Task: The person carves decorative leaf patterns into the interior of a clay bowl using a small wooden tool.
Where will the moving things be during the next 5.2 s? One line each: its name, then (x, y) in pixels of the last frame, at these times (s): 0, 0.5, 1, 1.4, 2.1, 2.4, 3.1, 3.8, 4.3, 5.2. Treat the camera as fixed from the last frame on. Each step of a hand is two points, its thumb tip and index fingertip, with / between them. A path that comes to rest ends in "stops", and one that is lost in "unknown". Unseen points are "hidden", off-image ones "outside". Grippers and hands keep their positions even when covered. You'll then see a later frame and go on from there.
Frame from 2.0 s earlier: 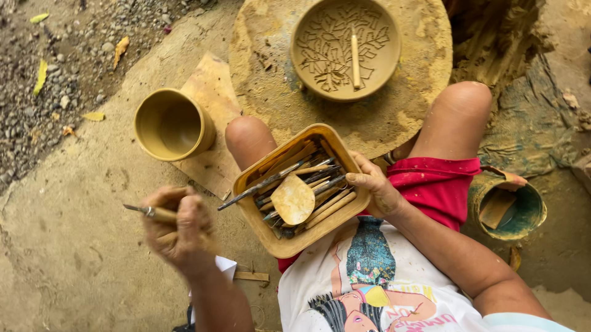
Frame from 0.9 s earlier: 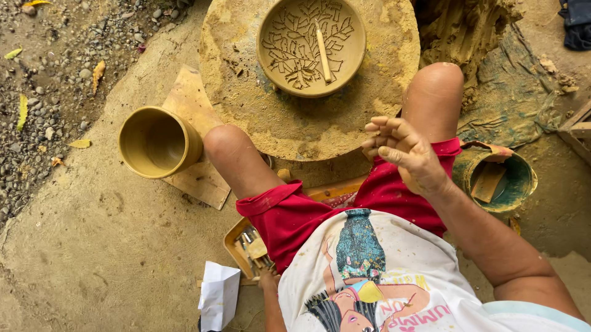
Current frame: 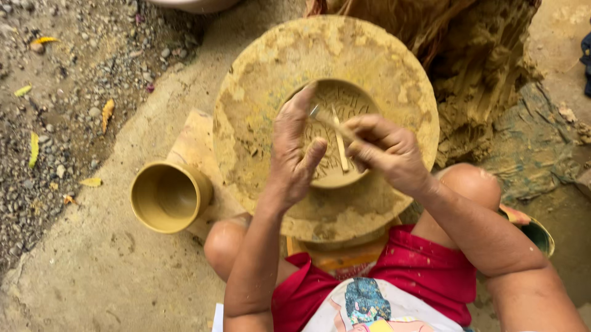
wooden-handled carving tool with dark metal tip: (340, 129) (398, 59) (377, 80) (369, 92) (357, 104) (376, 89) (394, 84) (348, 128) (351, 131) (339, 134)
left hand: (324, 139)/(311, 99) (297, 158)/(296, 156) (286, 149)/(286, 143) (267, 136)/(273, 129) (317, 115)/(319, 122) (287, 107)/(284, 116) (282, 137)/(277, 125) (281, 138)/(272, 110) stops
right hand: (355, 146)/(346, 125) (379, 111)/(389, 73) (381, 81)/(379, 72) (367, 94)/(362, 88) (358, 111)/(357, 98) (371, 97)/(364, 93) (381, 89)/(383, 68) (337, 133)/(334, 129) (335, 138)/(333, 135) (328, 137)/(327, 135)

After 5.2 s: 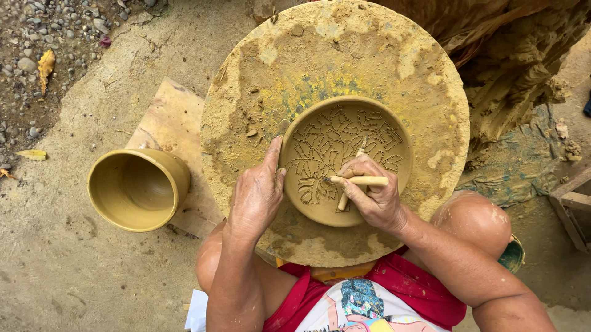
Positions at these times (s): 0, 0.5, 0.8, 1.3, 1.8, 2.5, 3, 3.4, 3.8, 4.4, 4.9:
wooden-handled carving tool with dark metal tip: (358, 181) (360, 177) (357, 180) (359, 178) (355, 183) (349, 185) (348, 184) (348, 182) (367, 169) (352, 191) (345, 195)
left hand: (284, 170)/(275, 135) (275, 166)/(268, 153) (283, 172)/(274, 147) (284, 169)/(272, 144) (287, 174)/(271, 139) (287, 177)/(276, 139) (286, 176)/(276, 139) (286, 177)/(275, 140) (291, 167)/(281, 141) (290, 160)/(276, 137) (289, 171)/(275, 139)
right hand: (344, 181)/(344, 178) (345, 180)/(343, 179) (341, 181)/(338, 179) (343, 178)/(345, 175) (338, 187)/(336, 188) (333, 187)/(333, 187) (335, 186)/(335, 187) (335, 187)/(334, 190) (352, 173)/(350, 171) (333, 189)/(334, 194) (325, 196)/(329, 193)

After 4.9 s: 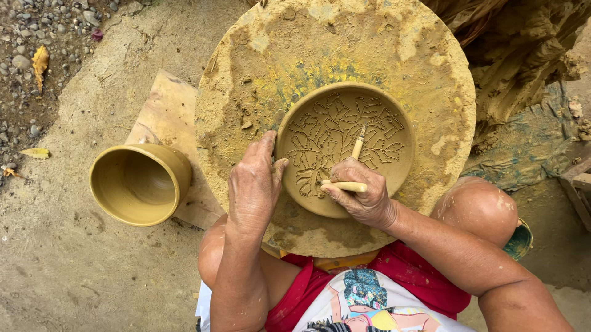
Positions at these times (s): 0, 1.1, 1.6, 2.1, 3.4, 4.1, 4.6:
wooden-handled carving tool with dark metal tip: (344, 186) (347, 183) (370, 177) (353, 185) (347, 191) (365, 176) (374, 172)
left hand: (286, 162)/(271, 130) (285, 161)/(272, 130) (326, 169)/(322, 154) (269, 150)/(260, 135) (276, 156)/(273, 137) (301, 154)/(295, 140) (291, 152)/(289, 141)
right hand: (323, 188)/(328, 184) (335, 188)/(336, 189) (351, 185)/(350, 169) (329, 186)/(337, 189) (325, 189)/(332, 190) (347, 181)/(352, 175) (354, 172)/(360, 176)

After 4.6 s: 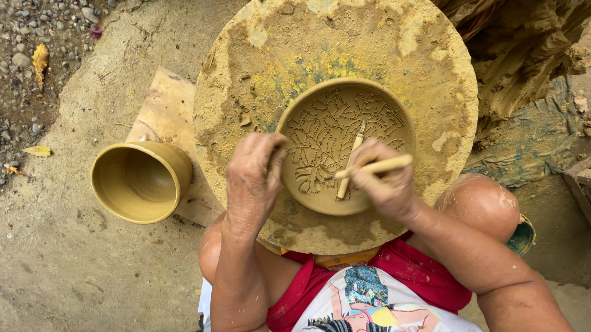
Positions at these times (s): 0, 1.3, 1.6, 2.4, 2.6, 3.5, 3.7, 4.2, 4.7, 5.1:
wooden-handled carving tool with dark metal tip: (371, 168) (344, 188) (349, 183) (348, 176) (364, 165) (355, 189) (355, 191) (352, 193) (356, 189) (352, 186)
left hand: (288, 149)/(286, 138) (276, 156)/(269, 129) (276, 152)/(270, 129) (285, 150)/(275, 129) (302, 156)/(297, 140) (282, 153)/(265, 134) (284, 159)/(268, 135) (281, 161)/(269, 135) stops
right hand: (352, 168)/(357, 172) (326, 188)/(332, 187) (334, 185)/(338, 187) (333, 178)/(340, 183) (348, 166)/(350, 166) (338, 187)/(339, 189) (337, 189)/(340, 190) (335, 191)/(337, 189) (339, 187)/(342, 188) (335, 185)/(340, 187)

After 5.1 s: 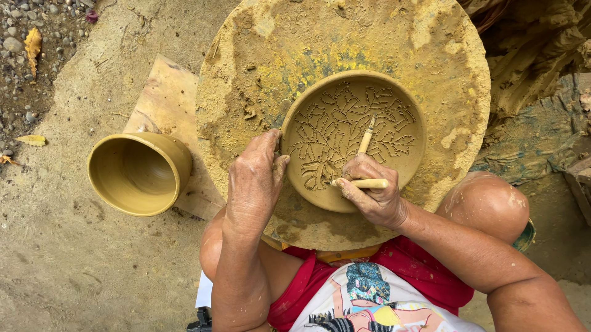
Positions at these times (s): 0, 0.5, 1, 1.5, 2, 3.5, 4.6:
wooden-handled carving tool with dark metal tip: (359, 184) (365, 177) (363, 174) (386, 162) (361, 182) (363, 180) (377, 167)
left hand: (287, 158)/(275, 129) (287, 153)/(273, 127) (289, 154)/(278, 129) (319, 160)/(311, 152) (284, 155)/(272, 120) (285, 154)/(274, 121) (273, 145)/(275, 138)
right hand: (341, 182)/(346, 184) (348, 174)/(352, 179) (341, 171)/(345, 180) (385, 173)/(378, 160) (338, 180)/(352, 184) (345, 176)/(352, 179) (355, 168)/(362, 164)

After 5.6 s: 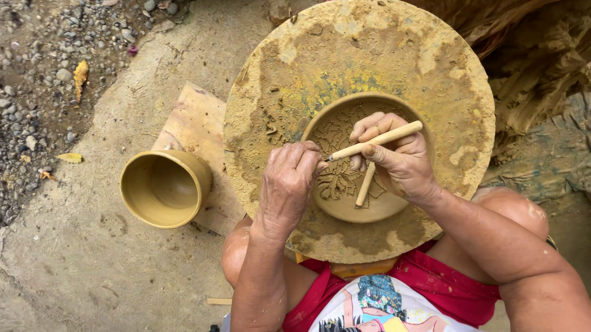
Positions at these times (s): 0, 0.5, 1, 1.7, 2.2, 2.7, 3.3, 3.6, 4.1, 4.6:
wooden-handled carving tool with dark metal tip: (374, 142) (355, 151) (328, 163) (325, 159) (332, 158) (331, 160) (365, 144) (350, 154) (371, 183) (370, 180)
wooden-handled carving tool with pointed blade: (370, 172) (370, 172) (370, 172) (370, 172) (370, 172) (370, 172) (370, 172) (370, 172) (370, 172) (379, 158)
left hand: (324, 166)/(318, 159) (301, 164)/(291, 153) (297, 164)/(291, 146) (299, 164)/(293, 148) (299, 164)/(293, 147) (296, 161)/(290, 145) (326, 160)/(321, 145) (323, 164)/(318, 152) (296, 168)/(283, 146) (303, 160)/(290, 138)
right hand: (369, 147)/(367, 138) (349, 155)/(348, 136) (324, 173)/(320, 145) (322, 169)/(316, 142) (328, 165)/(329, 142) (330, 165)/(329, 141) (361, 146)/(372, 133) (344, 157)/(349, 150) (365, 189)/(357, 175) (364, 183)/(358, 171)

